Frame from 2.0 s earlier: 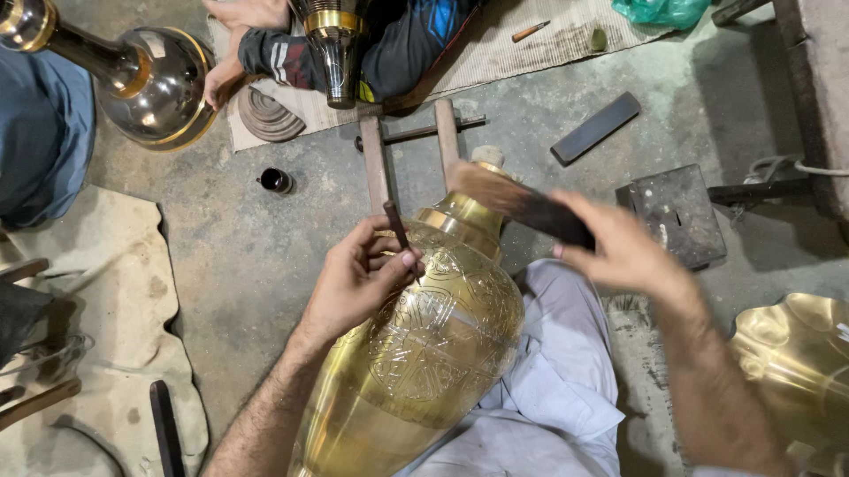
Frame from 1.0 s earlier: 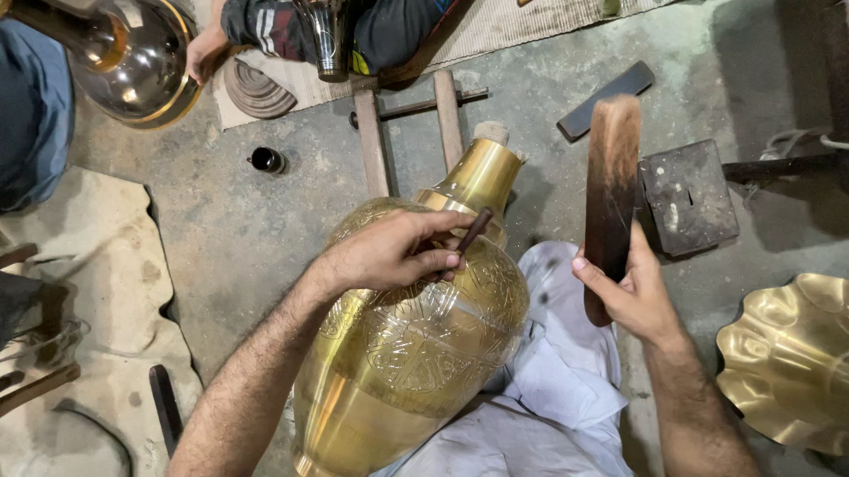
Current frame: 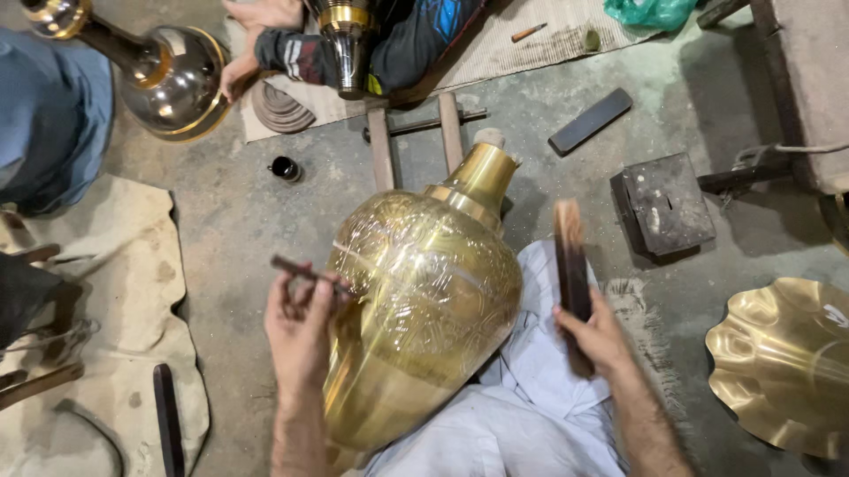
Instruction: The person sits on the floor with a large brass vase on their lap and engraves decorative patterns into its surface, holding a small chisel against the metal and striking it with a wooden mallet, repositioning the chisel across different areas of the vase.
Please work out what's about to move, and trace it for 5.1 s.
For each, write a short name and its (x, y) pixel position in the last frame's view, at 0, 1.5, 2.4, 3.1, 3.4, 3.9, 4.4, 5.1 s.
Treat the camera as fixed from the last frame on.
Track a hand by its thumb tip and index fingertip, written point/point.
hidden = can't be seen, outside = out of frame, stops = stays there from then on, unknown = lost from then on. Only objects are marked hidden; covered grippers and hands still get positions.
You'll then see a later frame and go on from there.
small dark metal chisel: (312, 276) (342, 299) (331, 315) (314, 316) (314, 345) (360, 340) (415, 286) (415, 291)
flat wooden mallet stick: (574, 285) (554, 281) (559, 279) (561, 281) (564, 284) (567, 295) (562, 241) (446, 256)
left hand: (324, 286)/(308, 262) (356, 306)/(339, 288) (347, 319)/(325, 305) (333, 322)/(308, 305) (332, 351)/(306, 336) (377, 346)/(356, 325) (431, 298)/(411, 277) (431, 299)/(399, 279)
right hand: (553, 309)/(565, 285) (526, 284)/(539, 269) (533, 287)/(544, 279) (536, 295)/(547, 277) (542, 309)/(552, 281) (544, 317)/(551, 298) (573, 300)/(577, 245) (535, 249)/(460, 219)

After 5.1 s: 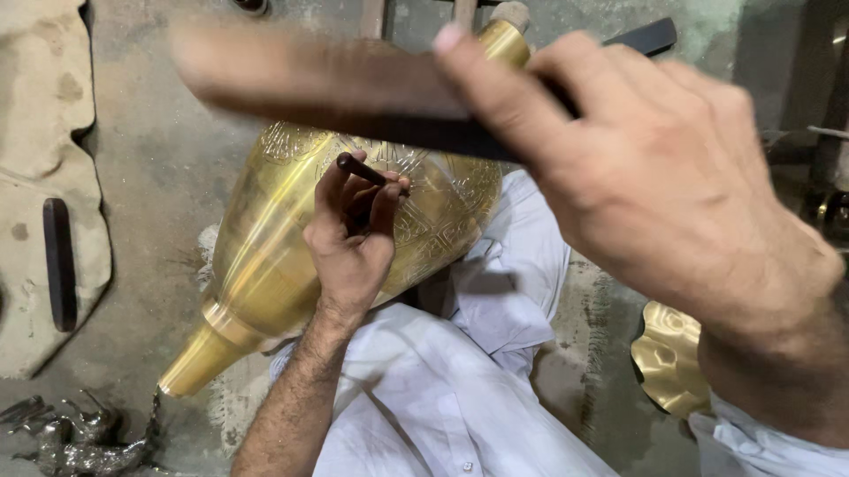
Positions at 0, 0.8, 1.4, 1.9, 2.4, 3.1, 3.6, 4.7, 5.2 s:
small dark metal chisel: (370, 174) (385, 166) (399, 159) (403, 166) (407, 157) (402, 171) (393, 180) (384, 238) hidden
flat wooden mallet stick: (418, 103) (411, 101) (440, 109) (471, 123) (453, 105) (478, 129) (474, 131) (495, 175) (486, 222)
left hand: (387, 189)/(353, 151) (390, 192)/(382, 158) (395, 192)/(390, 144) (399, 191)/(395, 156) (405, 192)/(402, 156) (397, 196)/(386, 153) (398, 199)/(377, 160) (401, 223)/(387, 208) (424, 233)/(397, 210)
right hand: (537, 131)/(454, 45) (522, 136)/(432, 60) (521, 146)/(466, 53) (521, 132)/(462, 71) (528, 145)/(468, 75) (530, 138)/(448, 74) (510, 137)/(437, 88) (459, 208)/(371, 184) (452, 233)/(363, 238)

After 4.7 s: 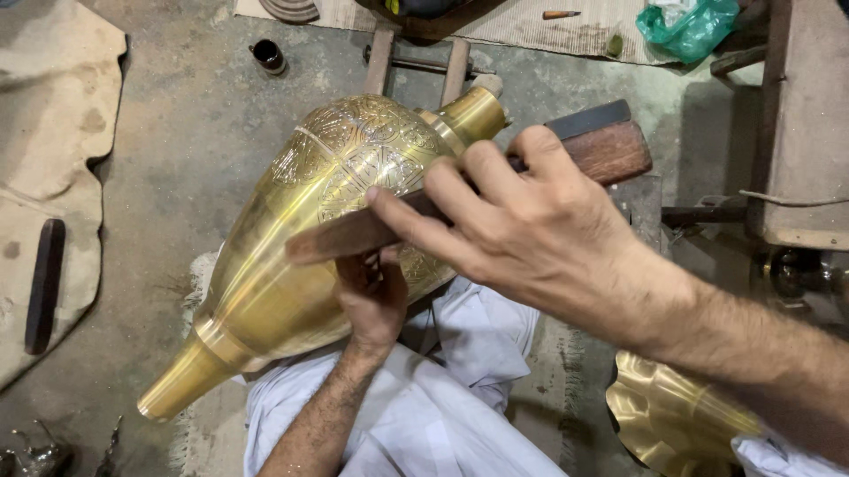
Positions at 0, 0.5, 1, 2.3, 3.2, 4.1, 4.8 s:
small dark metal chisel: (373, 266) hidden hidden hidden hidden (392, 218) (402, 198)
flat wooden mallet stick: (471, 196) (462, 232) (419, 262) (448, 235) (429, 239) (438, 174) (467, 163)
left hand: (390, 252)/(378, 239) (410, 262)/(387, 239) (379, 257)/(372, 237) (395, 267)/(392, 250) (398, 258)/(380, 241) (401, 228)/(389, 224) (408, 219)/(404, 195)
right hand: (441, 224)/(369, 196) (434, 242)/(359, 236) (455, 242)/(378, 237) (468, 225)/(408, 213) (469, 226)/(398, 208) (498, 174)/(451, 132) (515, 179)/(477, 124)

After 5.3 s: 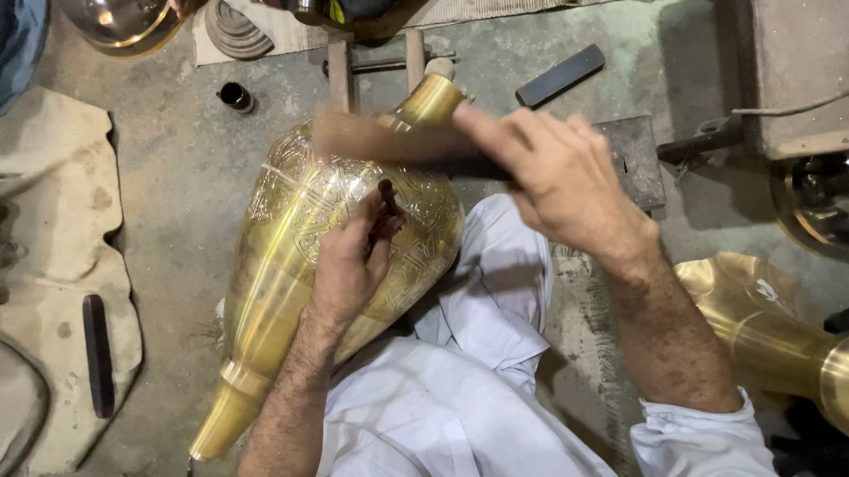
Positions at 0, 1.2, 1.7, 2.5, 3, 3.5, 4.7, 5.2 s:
small dark metal chisel: (390, 200) (426, 205) (432, 214) (417, 210) (427, 214) (444, 223) (451, 241) (445, 240)
flat wooden mallet stick: (444, 150) (512, 192) (571, 202) (508, 180) (537, 185) (529, 233) (509, 267) (543, 271)
left hand: (382, 225)/(385, 190) (419, 229)/(423, 202) (420, 235)/(437, 206) (411, 233)/(421, 196) (414, 235)/(432, 206) (420, 241)/(443, 215) (420, 253)/(453, 240) (419, 251)/(453, 237)
right hand: (490, 165)/(460, 123) (525, 223)/(545, 169) (530, 243)/(564, 195) (513, 227)/(536, 167) (507, 233)/(528, 187) (503, 262)/(533, 225) (478, 292)/(500, 265) (496, 292)/(526, 268)

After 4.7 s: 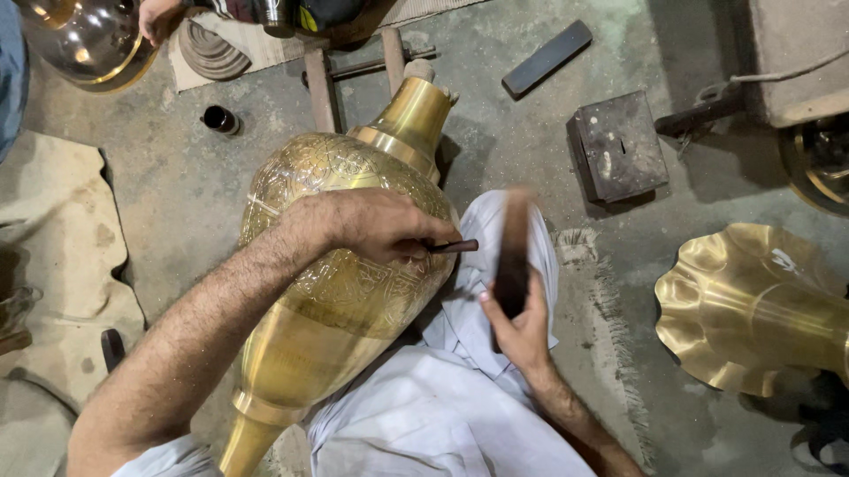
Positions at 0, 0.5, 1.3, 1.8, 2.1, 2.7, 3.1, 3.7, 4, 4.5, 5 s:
small dark metal chisel: (448, 248) (442, 248) (438, 238) (410, 230) (405, 222) (364, 253) hidden hidden hidden (379, 222) (395, 213)
flat wooden mallet stick: (512, 265) (546, 266) (502, 250) (490, 220) (504, 187) (470, 200) (471, 205) (457, 213) (388, 213) (440, 184) (485, 189)
left hand: (418, 263)/(450, 247) (417, 262)/(450, 244) (416, 257)/(442, 231) (406, 249)/(425, 215) (394, 250)/(406, 216) (371, 261)/(358, 237) (371, 266)/(347, 251) (375, 282)/(344, 268) (373, 266)/(365, 250) (383, 248)/(377, 217) (395, 242)/(403, 206)
right hand: (482, 293)/(503, 263) (500, 291)/(529, 264) (506, 278)/(525, 246) (510, 244)/(529, 195) (508, 227)/(521, 173) (487, 206)/(438, 162) (489, 210)/(428, 174) (429, 238)/(367, 213) (428, 193)/(364, 159) (489, 197)/(454, 150) (507, 233)/(516, 174)

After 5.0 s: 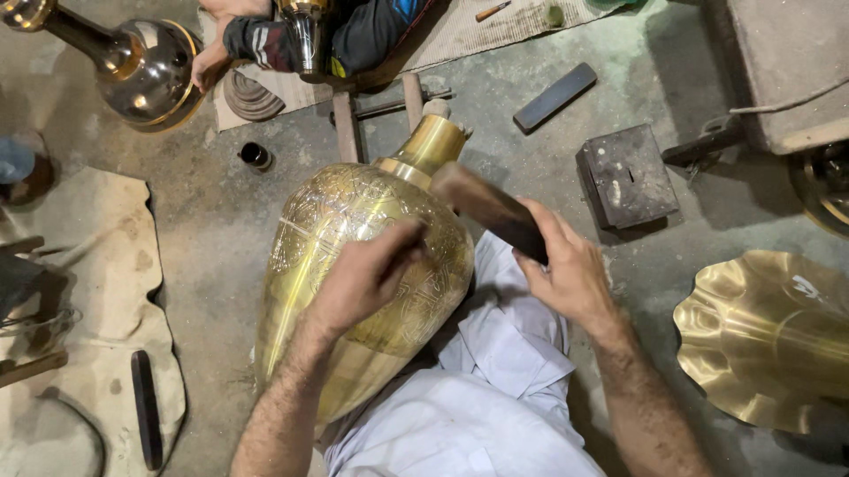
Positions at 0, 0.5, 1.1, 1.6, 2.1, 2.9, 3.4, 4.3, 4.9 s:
small dark metal chisel: (413, 236) (449, 258) (449, 257) (456, 259) (370, 225) (365, 266) (369, 269) (379, 282) hidden
flat wooden mallet stick: (497, 215) (490, 287) (537, 272) (563, 279) (529, 265) (403, 212) (390, 222) (374, 235) (398, 242)
left hand: (413, 263)/(420, 229) (429, 276)/(449, 252) (429, 276)/(447, 254) (434, 279)/(452, 260) (382, 252)/(380, 220) (381, 276)/(367, 259) (383, 280)/(365, 256) (393, 288)/(378, 278) (398, 291)/(387, 276)
right hand: (520, 257)/(527, 200) (492, 327)/(512, 284) (518, 304)/(543, 266) (519, 308)/(548, 268) (518, 301)/(540, 257) (442, 228)/(400, 169) (443, 243)/(379, 169) (447, 216)/(378, 190) (456, 218)/(389, 194)

